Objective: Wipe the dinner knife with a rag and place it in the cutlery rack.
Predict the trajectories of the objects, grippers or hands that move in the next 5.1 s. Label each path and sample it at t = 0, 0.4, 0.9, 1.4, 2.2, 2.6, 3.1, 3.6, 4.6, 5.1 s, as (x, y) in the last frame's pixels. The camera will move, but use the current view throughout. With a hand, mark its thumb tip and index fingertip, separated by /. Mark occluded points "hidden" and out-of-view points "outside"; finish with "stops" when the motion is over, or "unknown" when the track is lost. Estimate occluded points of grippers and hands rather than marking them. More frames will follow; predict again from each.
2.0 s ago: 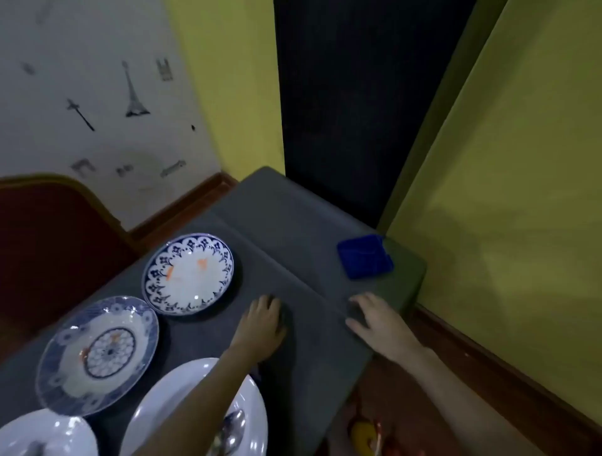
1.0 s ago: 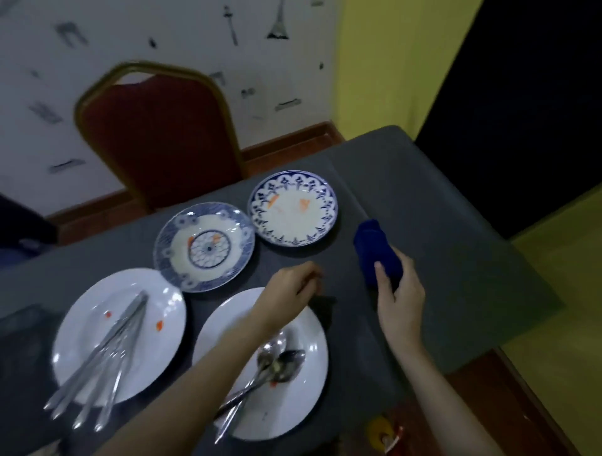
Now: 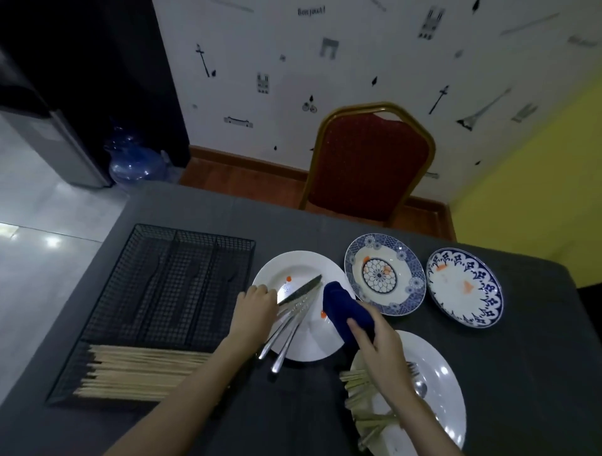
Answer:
blue rag: (345, 311) (339, 281) (299, 285) (308, 278) (283, 301) (298, 284) (346, 274) (298, 280) (307, 286) (304, 266)
silver dinner knife: (285, 300) (290, 295) (286, 293) (283, 299) (276, 310) (285, 308) (286, 317) (284, 299) (280, 302) (236, 303)
left hand: (263, 323)/(265, 319) (285, 296)/(288, 307) (282, 294)/(286, 309) (268, 304)/(274, 319) (272, 315)/(283, 330) (268, 320)/(279, 339) (262, 327)/(277, 349) (272, 308)/(281, 322) (270, 305)/(277, 319) (211, 324)/(214, 337)
right hand: (350, 319)/(350, 302) (340, 294)/(345, 270) (314, 316)/(301, 286) (317, 302)/(313, 274) (294, 325)/(283, 300) (311, 307)/(302, 278) (348, 273)/(351, 262) (306, 302)/(302, 275) (315, 297)/(312, 275) (313, 276)/(310, 256)

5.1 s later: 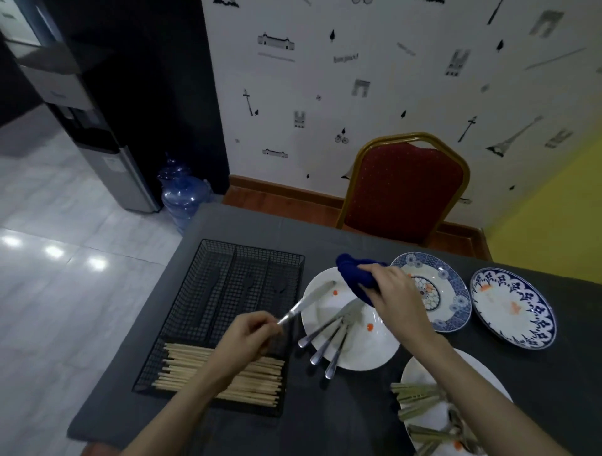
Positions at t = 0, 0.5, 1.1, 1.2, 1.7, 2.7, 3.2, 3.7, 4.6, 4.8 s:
blue rag: (358, 275) (294, 299) (331, 300) (344, 302) (412, 337) (342, 283) (359, 272) (362, 264) (359, 274) (373, 263)
silver dinner knife: (295, 310) (197, 301) (208, 287) (209, 301) stops
silver dinner knife: (329, 322) (329, 322) (329, 322) (329, 322) (330, 319) (330, 291) (335, 295) (337, 287) (344, 284) (347, 285)
left hand: (276, 327)/(280, 338) (193, 305)/(201, 312) (231, 293)/(234, 289) (274, 298)/(278, 298) (315, 331)/(313, 332) (322, 305)/(334, 314) (323, 301)/(335, 311) (323, 295)/(337, 304) (338, 295)/(343, 305) (337, 293)/(338, 305)
right hand: (364, 287)/(361, 268) (302, 310)/(295, 289) (337, 309)/(332, 291) (350, 314)/(345, 293) (418, 348)/(417, 326) (352, 305)/(347, 280) (358, 292)/(360, 269) (367, 281)/(369, 259) (366, 297)/(361, 270) (379, 284)/(377, 255)

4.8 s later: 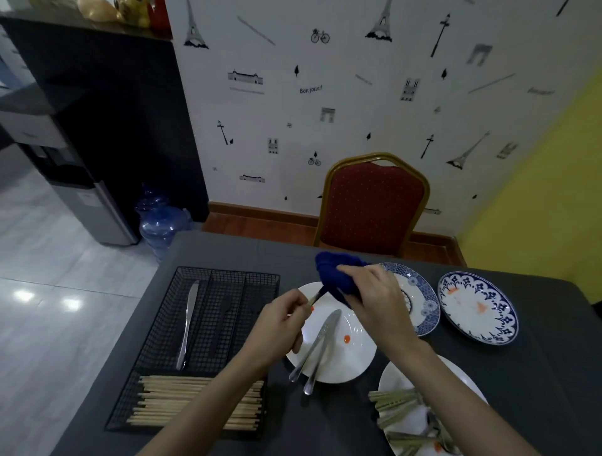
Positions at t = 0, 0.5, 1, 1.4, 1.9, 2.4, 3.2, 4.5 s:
blue rag: (339, 274) (318, 278) (339, 265) (379, 257) (342, 273) (327, 281) (337, 273) (283, 313)
silver dinner knife: (317, 297) (311, 288) (317, 293) (320, 297) (326, 296) (318, 295) (313, 299) (174, 321)
left hand: (307, 305)/(308, 316) (303, 296)/(310, 302) (309, 298)/(311, 309) (306, 312)/(306, 323) (315, 306)/(317, 317) (315, 297)/(320, 306) (306, 304)/(308, 314) (167, 346)/(175, 349)
right hand: (346, 294)/(341, 266) (326, 299)/(319, 276) (343, 287)/(337, 264) (381, 256)/(384, 243) (349, 293)/(346, 268) (331, 303)/(330, 278) (344, 285)/(340, 263) (290, 327)/(284, 303)

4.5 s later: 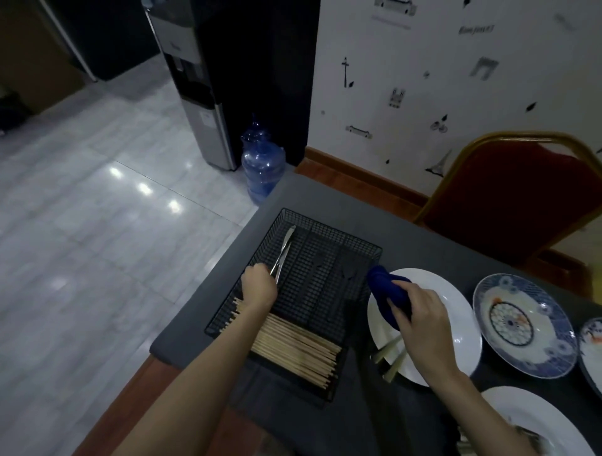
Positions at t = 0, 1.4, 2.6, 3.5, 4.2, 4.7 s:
blue rag: (388, 293) (515, 335) (482, 302) (490, 305) (470, 300) (462, 303)
silver dinner knife: (395, 342) (437, 333) (445, 330) (441, 331) (436, 328) (444, 315)
left hand: (261, 279)/(266, 283) (434, 334)/(434, 357) (434, 333)/(445, 357) (422, 334)/(430, 359) (427, 328)/(436, 355) (445, 325)/(450, 346)
right hand: (391, 311)/(394, 284) (511, 354)/(529, 330) (472, 324)/(480, 289) (487, 310)/(493, 284) (470, 326)/(474, 291) (463, 335)/(466, 299)

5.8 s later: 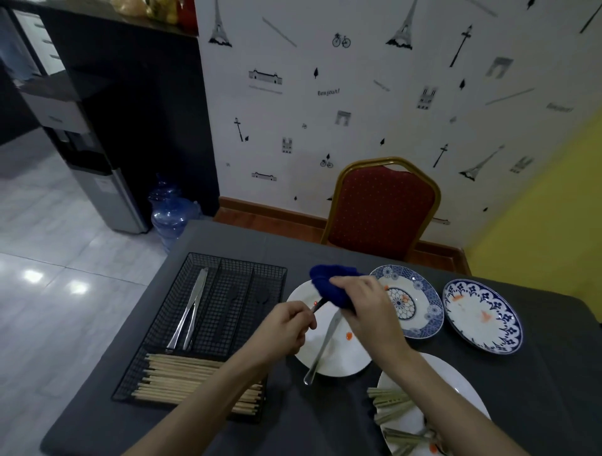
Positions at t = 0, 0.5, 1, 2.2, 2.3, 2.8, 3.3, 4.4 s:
blue rag: (334, 283) (322, 288) (340, 271) (321, 277) (322, 272) (303, 292) (296, 291) (403, 322)
silver dinner knife: (317, 307) (319, 299) (313, 301) (309, 296) (306, 294) (191, 300) (187, 307) (182, 308)
silver dinner knife: (324, 346) (324, 346) (324, 346) (324, 346) (324, 346) (324, 346) (324, 346) (321, 314)
left hand: (309, 313)/(316, 329) (314, 306)/(320, 320) (304, 303)/(311, 324) (306, 298)/(309, 306) (300, 297)/(303, 306) (186, 312)/(196, 321) (185, 321)/(183, 333) (317, 319)/(317, 323)
right hand: (341, 307)/(334, 280) (327, 310)/(319, 287) (347, 291)/(342, 267) (327, 301)/(319, 274) (331, 295)/(323, 268) (312, 287)/(309, 275) (302, 283)/(301, 274) (412, 312)/(415, 311)

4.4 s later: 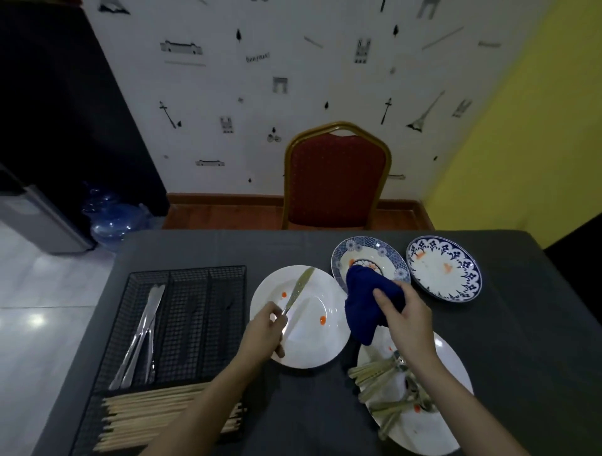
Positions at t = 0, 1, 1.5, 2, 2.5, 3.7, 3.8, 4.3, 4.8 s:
blue rag: (369, 301) (276, 283) (278, 271) (293, 263) (290, 277) (297, 271) (309, 262) (285, 273) (299, 249)
silver dinner knife: (287, 308) (264, 301) (264, 296) (273, 295) (279, 293) (278, 283) (288, 288) (278, 287) (277, 284)
left hand: (284, 315)/(285, 319) (262, 304)/(275, 310) (257, 300)/(270, 306) (265, 303)/(276, 310) (275, 298)/(288, 304) (277, 284)/(288, 292) (279, 291)/(292, 303) (276, 291)/(284, 305) (268, 288)/(278, 304)
right hand: (376, 290)/(379, 287) (288, 304)/(274, 275) (285, 295)/(273, 264) (301, 280)/(292, 248) (301, 303)/(291, 269) (310, 299)/(296, 264) (318, 285)/(310, 250) (294, 297)/(285, 266) (303, 272)/(296, 240)

